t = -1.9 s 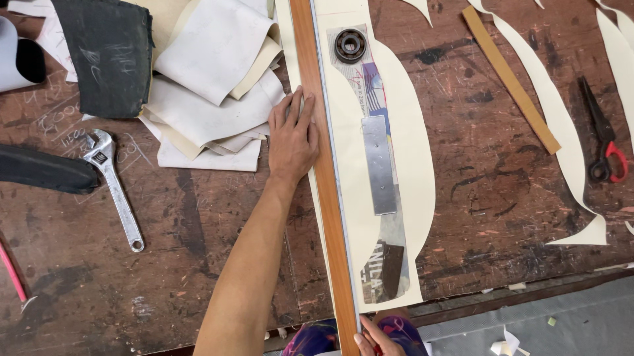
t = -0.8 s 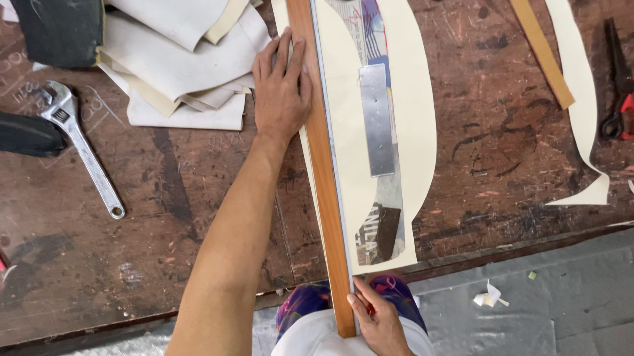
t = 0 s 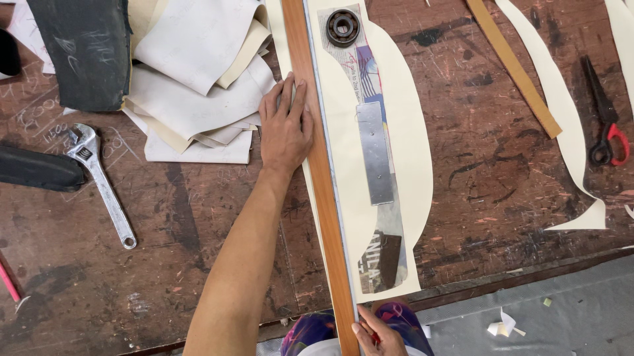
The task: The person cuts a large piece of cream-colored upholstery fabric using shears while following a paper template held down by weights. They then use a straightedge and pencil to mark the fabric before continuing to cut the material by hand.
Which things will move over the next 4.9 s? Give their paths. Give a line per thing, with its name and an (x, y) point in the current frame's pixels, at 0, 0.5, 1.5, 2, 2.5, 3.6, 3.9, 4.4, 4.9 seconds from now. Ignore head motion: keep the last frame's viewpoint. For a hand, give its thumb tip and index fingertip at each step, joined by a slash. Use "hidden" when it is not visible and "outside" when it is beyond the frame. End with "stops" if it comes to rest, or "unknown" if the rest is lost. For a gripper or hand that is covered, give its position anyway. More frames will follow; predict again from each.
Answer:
long wood-grain straightedge: (314, 129) (311, 118) (322, 113) (316, 124) (311, 106) (321, 115) (343, 95) (484, 69) (589, 20)
short red pencil: (369, 332) (401, 248) outside (366, 207) (362, 275) (385, 313) (472, 274) (631, 202) outside
left hand: (306, 111)/(302, 83) (310, 102)/(300, 71) (319, 149)/(306, 62) (317, 155)/(306, 77) (321, 180)/(308, 107) (339, 187)/(309, 126) (255, 213)/(240, 194) (245, 223)/(232, 210) (227, 207)/(220, 207)
right hand: (359, 325)/(363, 306) (411, 264)/(407, 237) outside (382, 219)/(374, 208) (364, 284)/(360, 258) (360, 306)/(363, 301) (404, 296)/(404, 287) (529, 252)/(529, 242) outside

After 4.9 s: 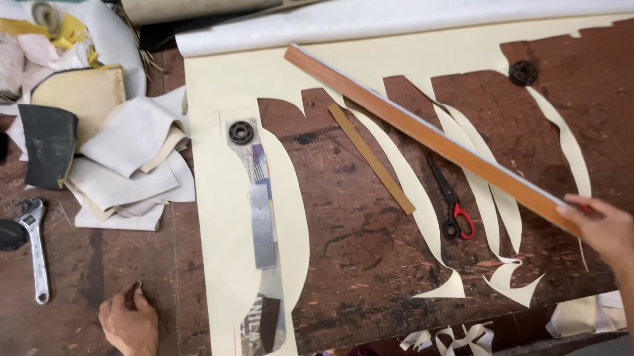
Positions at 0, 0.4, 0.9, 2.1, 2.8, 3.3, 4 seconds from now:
short red pencil: (584, 209) (477, 170) (438, 175) (438, 175) hidden hidden hidden
red and black shears: (449, 198) (449, 198) (434, 189) (393, 332) outside outside outside
large cream upholstery fabric: (241, 213) (241, 213) (241, 213) (252, 222) (252, 234) stops
left hand: (140, 292)/(134, 293) (159, 281)/(156, 275) (147, 269)/(132, 260) outside outside stops
right hand: (560, 209)/(571, 200) (475, 192)/(475, 179) (431, 224)/(435, 213) outside outside outside outside

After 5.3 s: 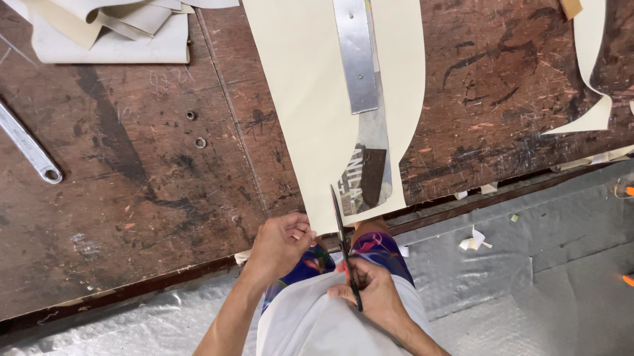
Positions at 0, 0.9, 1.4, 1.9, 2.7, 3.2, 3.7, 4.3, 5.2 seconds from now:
red and black shears: (345, 250) (344, 243) (341, 242) (399, 233) (443, 239) (454, 238) (422, 224) (325, 269) (267, 261)
large cream upholstery fabric: (325, 54) (327, 51) (323, 50) (317, 48) (292, 19) (289, 32) (313, 13) (283, 43) (283, 43)
left hand: (314, 234)/(316, 227) (315, 233)/(316, 226) (314, 233)/(314, 225) (302, 202)/(291, 177) (299, 169)/(294, 150) (316, 180)/(307, 158) (343, 186)/(323, 156) (337, 213)/(355, 189) (332, 212)/(356, 207)
right hand: (329, 293)/(338, 276) (327, 287)/(337, 274) (324, 285)/(333, 273) (386, 274)/(392, 257) (429, 274)/(433, 260) (440, 273)/(438, 258) (400, 253)/(398, 241) (292, 292)/(300, 275) (229, 253)/(234, 260)

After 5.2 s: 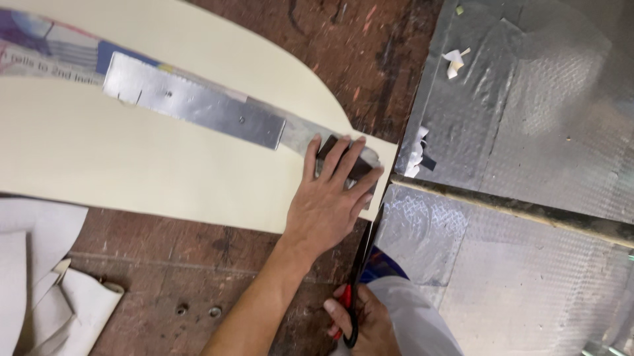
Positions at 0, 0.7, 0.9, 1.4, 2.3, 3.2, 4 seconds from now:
red and black shears: (358, 272) (360, 270) (357, 271) (357, 270) (359, 261) (372, 250) (380, 236)
left hand: (369, 199)/(380, 174) (369, 195)/(373, 167) (368, 196)/(374, 167) (369, 197)/(374, 168) (369, 207)/(372, 167) (366, 210)/(373, 167) (363, 214)/(368, 160)
right hand: (329, 301)/(336, 298) (328, 301)/(336, 298) (327, 303)/(333, 302) (330, 302)/(338, 301) (330, 298)/(339, 296) (348, 283)/(353, 280) (364, 274)/(371, 270)

